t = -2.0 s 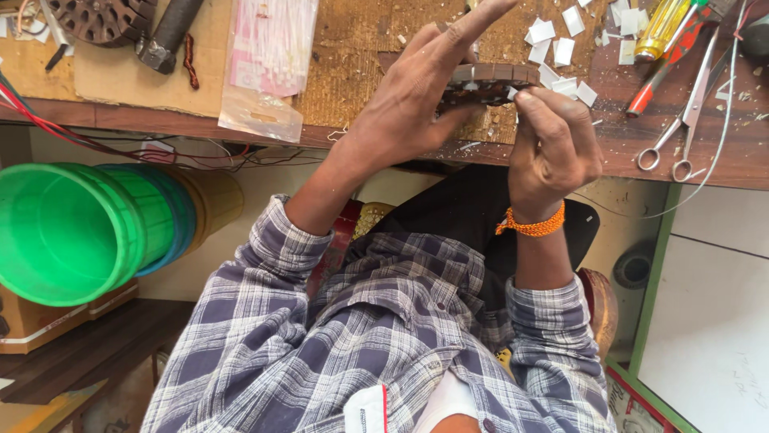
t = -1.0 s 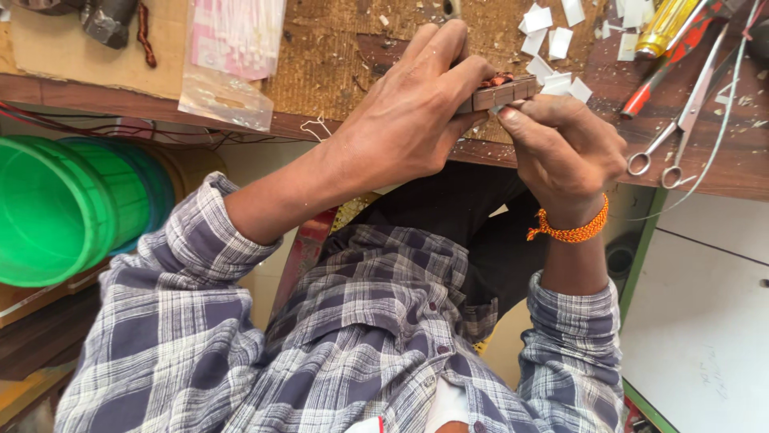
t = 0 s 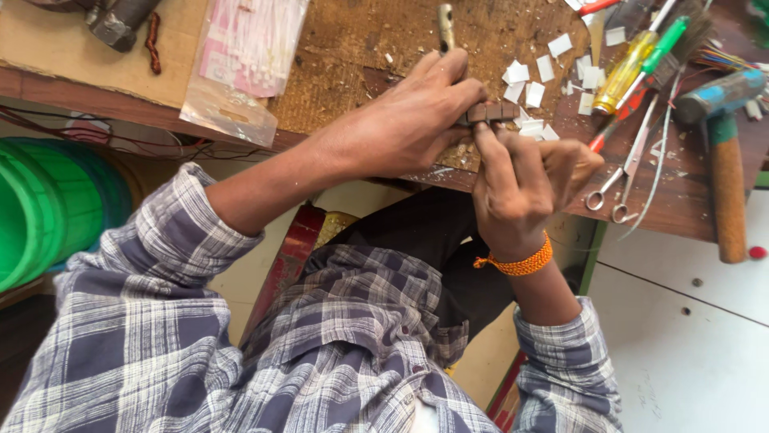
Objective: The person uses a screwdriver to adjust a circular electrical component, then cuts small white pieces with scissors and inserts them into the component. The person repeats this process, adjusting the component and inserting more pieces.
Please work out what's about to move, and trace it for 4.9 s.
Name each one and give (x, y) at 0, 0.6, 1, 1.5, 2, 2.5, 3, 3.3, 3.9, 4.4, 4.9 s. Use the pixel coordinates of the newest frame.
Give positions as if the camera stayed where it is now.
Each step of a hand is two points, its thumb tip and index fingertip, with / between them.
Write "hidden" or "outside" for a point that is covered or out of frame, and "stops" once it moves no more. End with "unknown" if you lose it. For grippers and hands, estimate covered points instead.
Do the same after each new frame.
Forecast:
round motor stator with copper coils and shaft: (483, 113) (447, 138) (440, 148) (441, 167) (431, 169) (450, 160) (482, 149) (487, 147) (474, 145) (440, 182) (435, 174)
small white insulation piece: (469, 139) (451, 152) (438, 164) (440, 187) hidden hidden hidden hidden (482, 158) hidden hidden
left hand: (466, 134)/(469, 106) (437, 159)/(463, 98) (434, 169)/(433, 121) (433, 185)/(436, 142) (425, 194)/(433, 125) (439, 184)/(443, 131) (466, 166)/(491, 111) (467, 170)/(491, 111) (456, 166)/(491, 111) (434, 205)/(451, 147) (436, 198)/(428, 161)
right hand: (491, 146)/(487, 128) (443, 157)/(468, 116) (436, 158)/(466, 119) (435, 177)/(480, 145) (434, 179)/(460, 162) (454, 181)/(511, 157) (488, 165)/(501, 167) (496, 155)/(506, 156) (488, 159)/(523, 147) (437, 189)/(464, 167) (431, 191)/(450, 172)

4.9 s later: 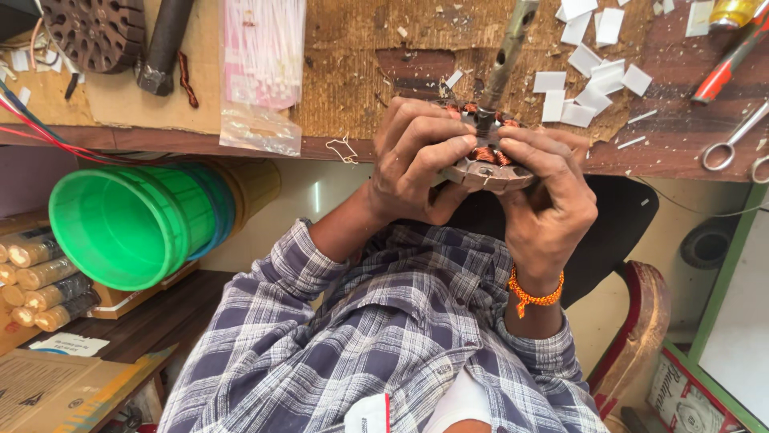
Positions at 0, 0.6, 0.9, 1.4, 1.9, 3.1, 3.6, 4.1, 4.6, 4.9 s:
round motor stator with copper coils and shaft: (484, 150) (486, 152) (491, 152) (498, 151) (494, 111) (504, 41) (495, 44) (464, 48) (481, 45) (484, 42)
green-handled screwdriver: hidden hidden hidden hidden hidden hidden hidden hidden outside (575, 172)
left hand: (489, 177)/(470, 140) (491, 187)/(473, 144) (497, 188)/(479, 148) (503, 187)/(486, 149) (469, 131)/(464, 61) (485, 54)/(530, 19) (473, 73)/(483, 26) (453, 84)/(461, 20) (477, 94)/(506, 23) (482, 97)/(509, 30)
right hand: (483, 169)/(504, 144) (486, 167)/(506, 151) (489, 169)/(512, 156) (503, 168)/(520, 155) (503, 144)/(526, 104) unknown

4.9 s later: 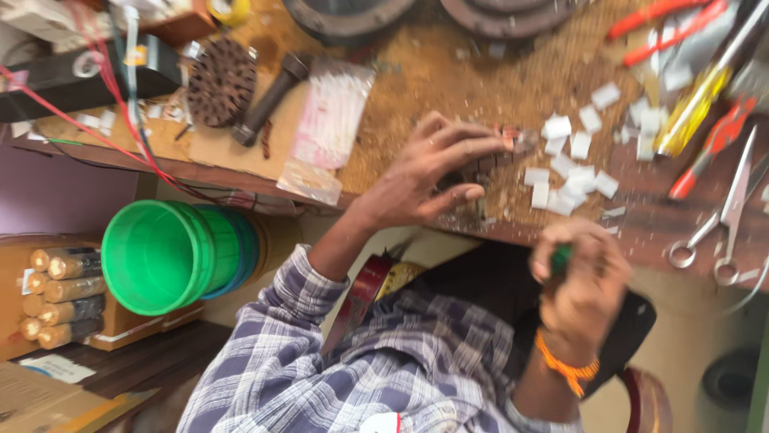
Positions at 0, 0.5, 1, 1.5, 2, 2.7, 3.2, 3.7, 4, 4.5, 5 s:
round motor stator with copper coils and shaft: (487, 150) (495, 158) (483, 159) (482, 160) (490, 157) (498, 161) (495, 166) (503, 165) (493, 169) (499, 164) (515, 166)
green-handled screwdriver: (560, 260) (489, 231) (475, 223) (476, 238) (485, 234) (596, 247) (568, 262) (536, 279) (511, 396) (569, 352) (664, 400)
small white insulation piece: hidden (512, 153) (504, 149) (505, 150) (510, 146) (503, 159) (542, 215) (610, 313) hidden hidden hidden
left hand: (484, 189)/(505, 144) (464, 179)/(503, 142) (447, 182)/(493, 159) (447, 183)/(492, 162) (474, 182)/(507, 153) (497, 186)/(503, 105) (512, 190)/(511, 97) (494, 193)/(508, 109) (486, 199)/(492, 125) (489, 174)/(512, 140) (517, 178)/(519, 149)
right hand: (593, 237)/(563, 237) (493, 198)/(481, 191) (484, 199)/(476, 178) (485, 199)/(466, 188) (492, 191)/(475, 191) (578, 189)/(570, 186) (536, 175)/(537, 158) (604, 282)/(597, 282) (614, 420)/outside (542, 354)/(599, 337) (643, 419)/(667, 380)

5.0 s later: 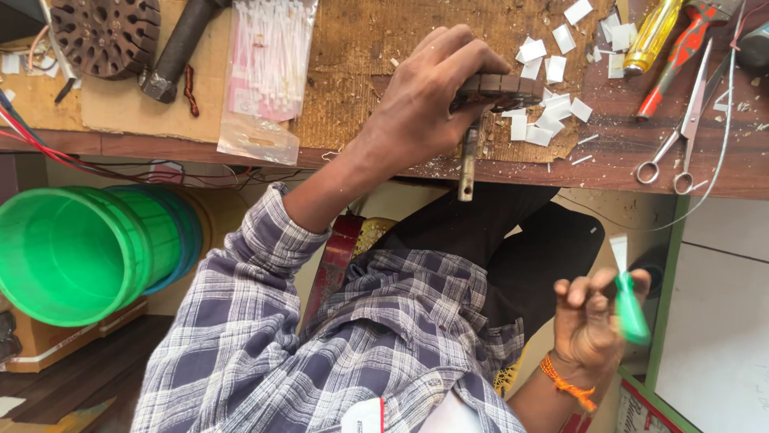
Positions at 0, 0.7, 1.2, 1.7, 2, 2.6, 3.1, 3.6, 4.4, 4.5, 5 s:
round motor stator with copper coils and shaft: (490, 91) (492, 79) (492, 81) (497, 77) (493, 68) (488, 85) (492, 81) (494, 80) (490, 65) (492, 74) (483, 86)
green-handled screwdriver: (627, 301) (668, 112) (628, 54) (608, 90) (644, 60) (629, 69) (598, 107) (577, 115) (606, 47) stops
left hand: (490, 105)/(495, 71) (491, 90)/(486, 54) (493, 92)/(485, 59) (493, 85)/(497, 45) (482, 78)/(483, 38) (484, 99)/(492, 62) (479, 92)/(504, 47) (491, 88)/(501, 50) (476, 79)/(499, 53) (478, 89)/(500, 56) (464, 105)/(477, 69)
right hand: (611, 320)/(628, 283) (633, 126)/(728, 110) (579, 67)/outside (564, 83)/(612, 47) (607, 71)/(720, 46) (588, 80)/(682, 42) (561, 90)/(625, 98) (542, 101)/(605, 100) (592, 49)/(614, 14) (528, 103)/(545, 51) (495, 113)/(493, 52)

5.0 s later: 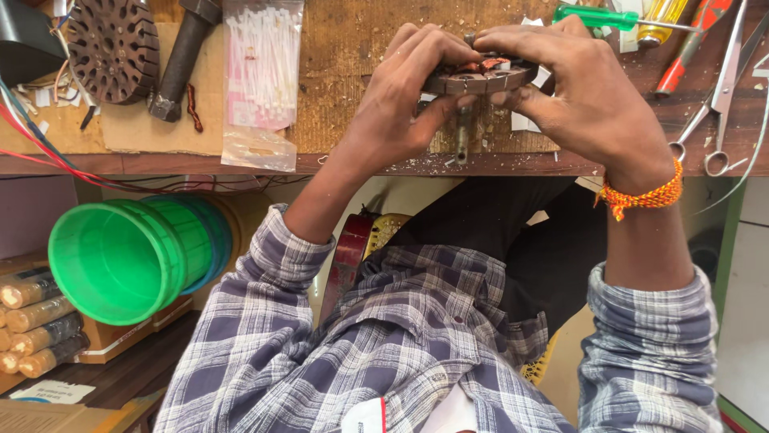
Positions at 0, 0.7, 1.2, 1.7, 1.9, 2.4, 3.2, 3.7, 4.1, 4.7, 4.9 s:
round motor stator with copper coils and shaft: (478, 75) (492, 70) (488, 68) (478, 73) (483, 75) (498, 69) (500, 84) (499, 90) (521, 90) (524, 83) (526, 79)
small white insulation piece: hidden hidden hidden (595, 317) (568, 152) (557, 105) (524, 93) (517, 102) (532, 100) (525, 97) (515, 104)
left hand: (461, 96)/(468, 58) (484, 93)/(476, 57) (471, 90)/(482, 42) (462, 113)/(460, 39) (463, 117)/(479, 55) (491, 78)/outside (497, 89)/(508, 55) (496, 112)/(504, 68) (515, 114)/(503, 85) (519, 112)/(509, 83) (517, 108)/(507, 86)
right hand: (493, 101)/(486, 37) (504, 115)/(514, 63) outside (592, 303)/(579, 304) (571, 168)/(577, 150) (559, 104)/(579, 102) (531, 91)/(538, 84) (523, 100)/(532, 102) (554, 103)/(542, 105) (544, 110)/(535, 102) (539, 96)/(524, 90)

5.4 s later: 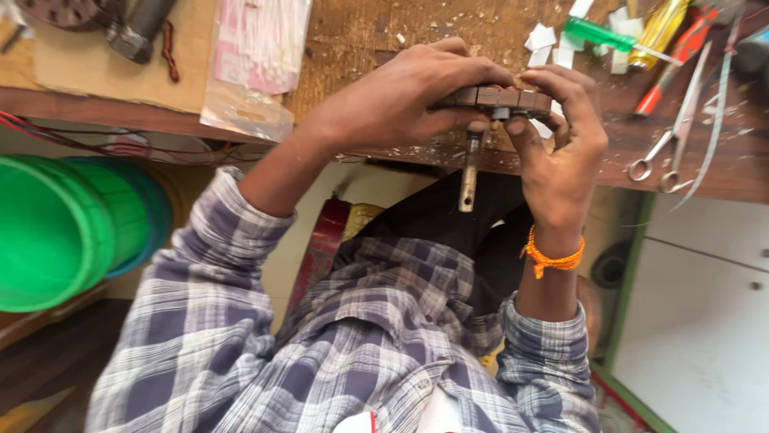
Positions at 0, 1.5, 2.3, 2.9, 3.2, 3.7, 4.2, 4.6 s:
round motor stator with copper coils and shaft: (493, 101) (474, 126) (473, 144) (474, 153) (478, 125) (472, 134) (480, 120) (498, 97)
left hand: (482, 127)/(506, 76) (471, 147)/(478, 107) (463, 162)/(468, 118) (468, 172)/(468, 137) (471, 147)/(467, 102) (457, 141)/(469, 110) (474, 140)/(491, 77) (504, 119)/(511, 70)
right hand: (501, 113)/(538, 73) (477, 135)/(506, 72) (476, 150)/(493, 122) (477, 158)/(495, 149) (491, 125)/(502, 99) (488, 140)/(499, 88) (524, 129)/(531, 93) (637, 52)/(650, 30)

